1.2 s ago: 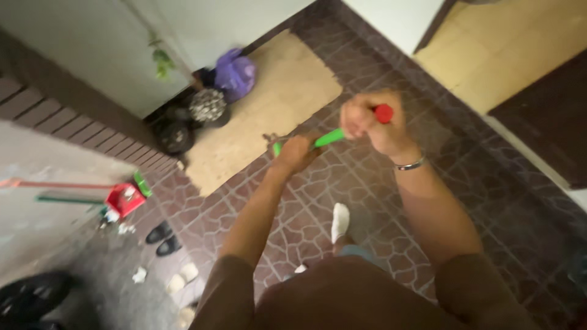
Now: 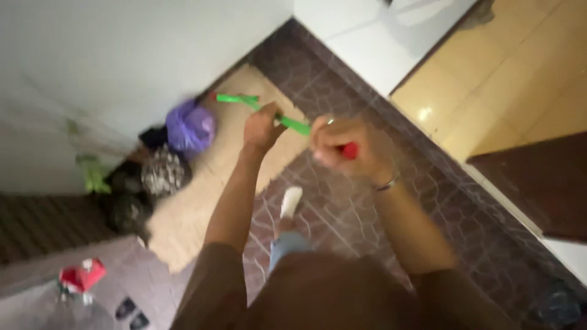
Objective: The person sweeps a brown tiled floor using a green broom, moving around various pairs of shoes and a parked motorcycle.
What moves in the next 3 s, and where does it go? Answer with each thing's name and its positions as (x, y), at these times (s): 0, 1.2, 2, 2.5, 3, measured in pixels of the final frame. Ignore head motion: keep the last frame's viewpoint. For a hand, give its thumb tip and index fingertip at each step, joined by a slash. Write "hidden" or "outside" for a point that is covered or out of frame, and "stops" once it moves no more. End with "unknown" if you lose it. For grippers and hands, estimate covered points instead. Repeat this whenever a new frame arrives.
green broom with red bristles: (286, 122) (305, 191) (340, 253) (385, 161) (378, 258)
left hand: (285, 123)/(279, 112) (308, 190)/(310, 184) (345, 243)/(350, 242) (373, 166)/(376, 169) (355, 251)/(359, 246)
right hand: (323, 156)/(340, 156) (313, 206)/(306, 216) (332, 288)/(320, 309) (377, 165)/(376, 179) (414, 250)/(391, 267)

